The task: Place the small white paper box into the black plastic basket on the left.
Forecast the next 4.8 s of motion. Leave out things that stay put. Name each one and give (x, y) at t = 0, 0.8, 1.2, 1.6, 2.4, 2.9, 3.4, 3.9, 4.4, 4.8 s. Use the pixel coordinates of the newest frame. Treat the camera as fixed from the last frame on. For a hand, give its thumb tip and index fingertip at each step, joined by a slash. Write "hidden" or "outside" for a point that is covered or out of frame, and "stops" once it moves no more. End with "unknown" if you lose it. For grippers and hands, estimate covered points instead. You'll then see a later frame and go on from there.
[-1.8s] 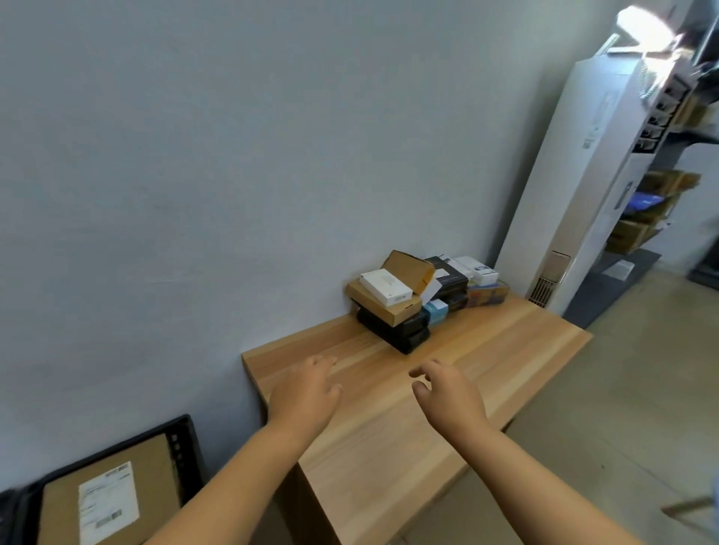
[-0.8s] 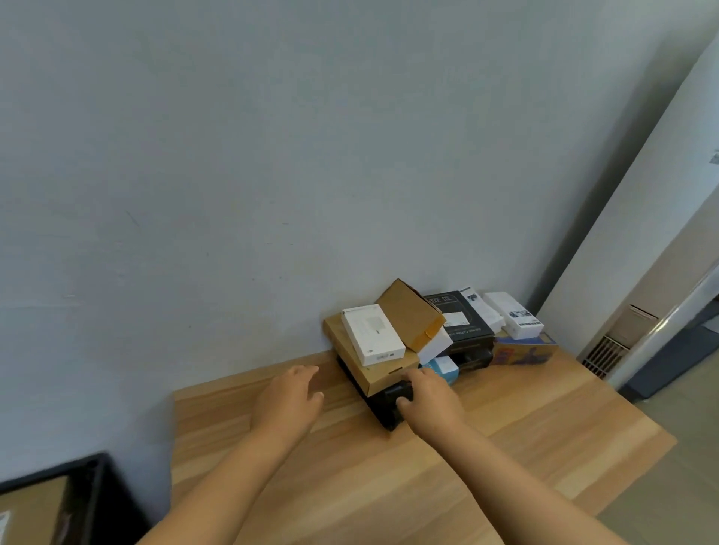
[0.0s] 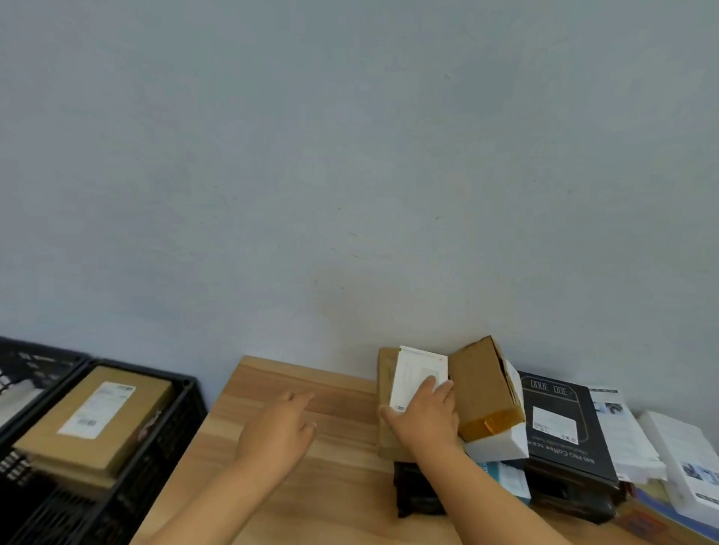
small white paper box: (418, 379) (399, 331) (383, 291) (372, 267) (362, 244) (367, 232) (367, 245) (275, 292) (3, 334) outside
left hand: (314, 413)/(317, 381) (343, 368)/(343, 340) (348, 297)/(350, 292) (320, 270)/(329, 253) (298, 221)/(313, 205) (301, 257)/(299, 193) (303, 271)/(313, 219) (201, 321)/(211, 277) outside outside
right hand: (383, 401)/(435, 371) (363, 374)/(436, 322) (333, 351)/(422, 280) (414, 271)/(405, 267) (400, 247)/(386, 226) (382, 285)/(385, 260) (385, 298)/(385, 274) (299, 342)/(299, 318) (7, 405)/(7, 370) outside

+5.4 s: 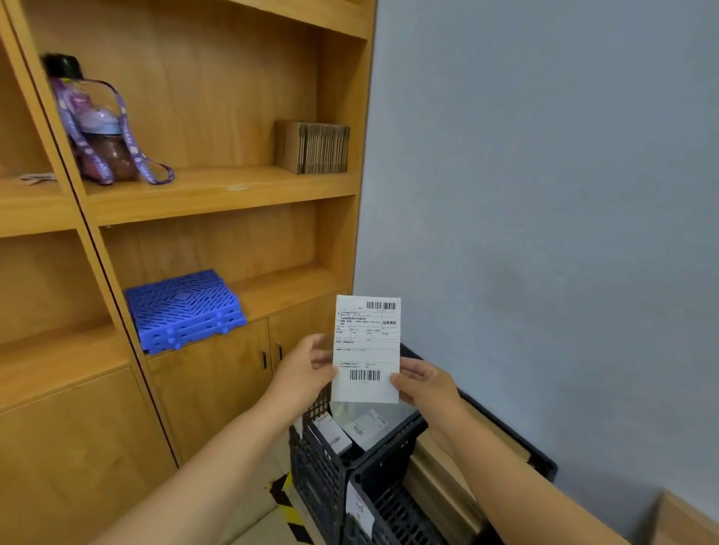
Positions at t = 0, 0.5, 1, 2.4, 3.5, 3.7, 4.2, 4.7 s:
small white paper box: (366, 348) (354, 310) (353, 311) (330, 432) (330, 424) (328, 426) (328, 426) hidden
left hand: (338, 366)/(324, 330) (322, 305)/(353, 274) (334, 305)/(366, 284) (320, 419)/(343, 410) (325, 416)/(349, 402) (338, 395)/(355, 390) (385, 337)/(395, 338) (460, 354)/(474, 356)
right hand: (389, 378)/(389, 361) (372, 322)/(368, 315) (368, 304)/(361, 299) (331, 436)/(343, 428) (344, 431)/(354, 426) (354, 412)/(364, 408) (399, 354)/(409, 349) (484, 393)/(501, 381)

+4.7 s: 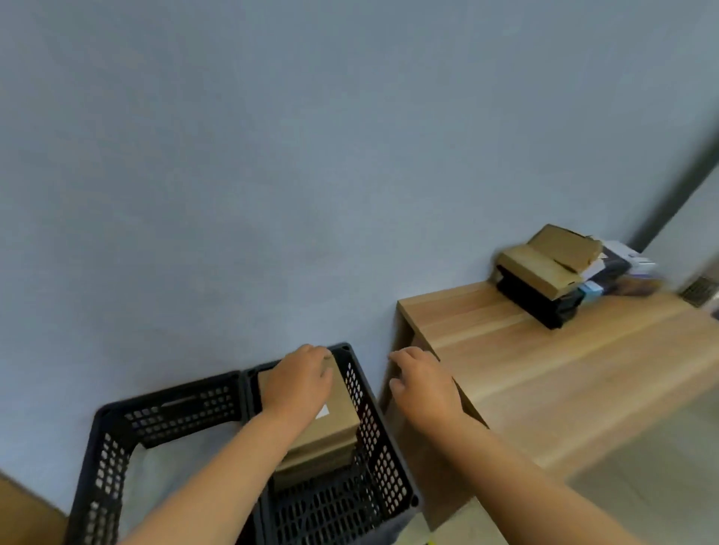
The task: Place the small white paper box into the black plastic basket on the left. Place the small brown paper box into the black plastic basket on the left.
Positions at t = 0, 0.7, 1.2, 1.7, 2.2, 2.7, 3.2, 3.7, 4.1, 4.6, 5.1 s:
flat brown paper box with red mark: (538, 271) (538, 271) (538, 271) (538, 271) (541, 271) (532, 274) (522, 255) (545, 189) (564, 150) (576, 154) (576, 146)
small brown paper box with yellow tape: (565, 247) (565, 247) (565, 247) (565, 247) (579, 242) (580, 244) (598, 239) (642, 237) stops
left hand: (328, 359)/(331, 345) (600, 342)/(589, 325) (593, 297)/(586, 289) (566, 281)/(558, 274) (567, 276)/(550, 277) (561, 275)/(535, 278) (555, 262)/(534, 256) (583, 203)/(570, 178) (596, 155)/(585, 144) (625, 129)/(613, 144) (625, 160)/(614, 133)
right hand: (393, 373)/(385, 346) (694, 367)/(675, 339) (675, 309)/(662, 292) (624, 276)/(612, 269) (610, 257)/(597, 251) (599, 259)/(588, 252) (594, 258)/(581, 256) (610, 179)/(596, 174) (640, 149)/(632, 136) (656, 141)/(637, 145) (646, 169)/(643, 149)

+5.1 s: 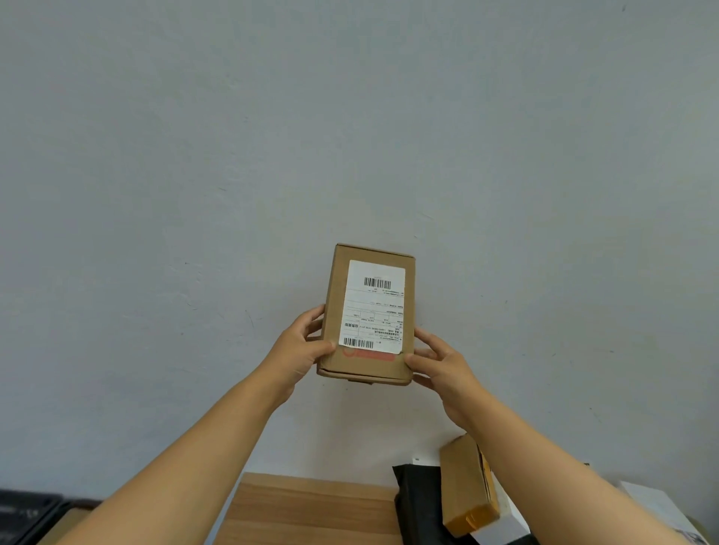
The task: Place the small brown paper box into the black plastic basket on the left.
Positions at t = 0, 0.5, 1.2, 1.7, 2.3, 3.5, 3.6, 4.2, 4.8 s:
flat brown paper box with red mark: (367, 315) (372, 365) (372, 322) (376, 319) (246, 383) outside outside outside outside
left hand: (338, 339)/(332, 302) (352, 332)/(354, 274) (342, 329)/(334, 313) (347, 334)/(334, 317) (181, 418)/(184, 394) outside outside outside outside
right hand: (405, 359)/(407, 328) (412, 341)/(420, 319) (435, 319)/(451, 304) (413, 359)/(417, 340) (280, 434)/(286, 404) outside outside outside outside

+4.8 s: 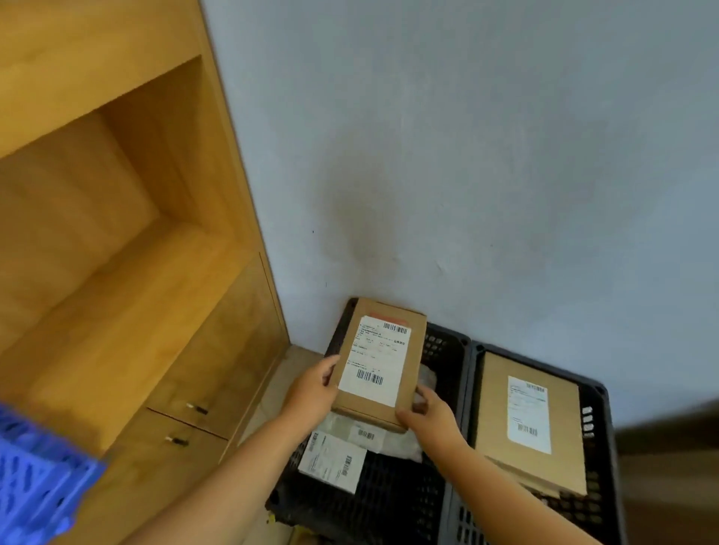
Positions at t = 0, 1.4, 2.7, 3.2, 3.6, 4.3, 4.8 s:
flat brown paper box with red mark: (377, 362) (362, 372) (363, 376) (365, 375) (366, 377) (366, 377) hidden
left hand: (338, 386)/(345, 357) (355, 401)/(375, 369) (356, 405)/(387, 388) (351, 409)/(384, 380) (363, 386)/(375, 365) (609, 471)/(612, 445) outside
right hand: (397, 413)/(407, 383) (377, 404)/(373, 382) (393, 406)/(399, 378) (395, 411)/(399, 378) (410, 394)/(416, 370) outside unknown

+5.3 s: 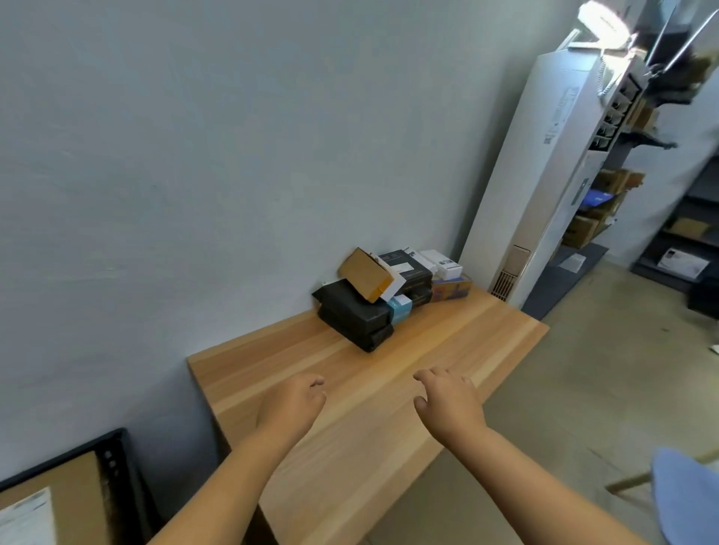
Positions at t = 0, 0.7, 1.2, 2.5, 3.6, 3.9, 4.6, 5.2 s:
small brown paper box with yellow tape: (365, 274) (365, 274) (365, 273) (325, 211) (333, 182) (331, 173) (344, 198) (317, 185)
left hand: (321, 386)/(325, 371) (330, 322)/(331, 315) (346, 305)/(342, 300) (345, 212)/(339, 203) (351, 164)/(346, 162) (356, 175)/(338, 152) (362, 181)/(359, 175) (346, 180)/(340, 174)
right hand: (416, 389)/(411, 366) (402, 296)/(398, 291) (387, 263)/(390, 265) (374, 214)/(368, 196) (388, 162)/(371, 169) (381, 185)/(374, 164) (387, 166)/(383, 129) (375, 195)/(364, 180)

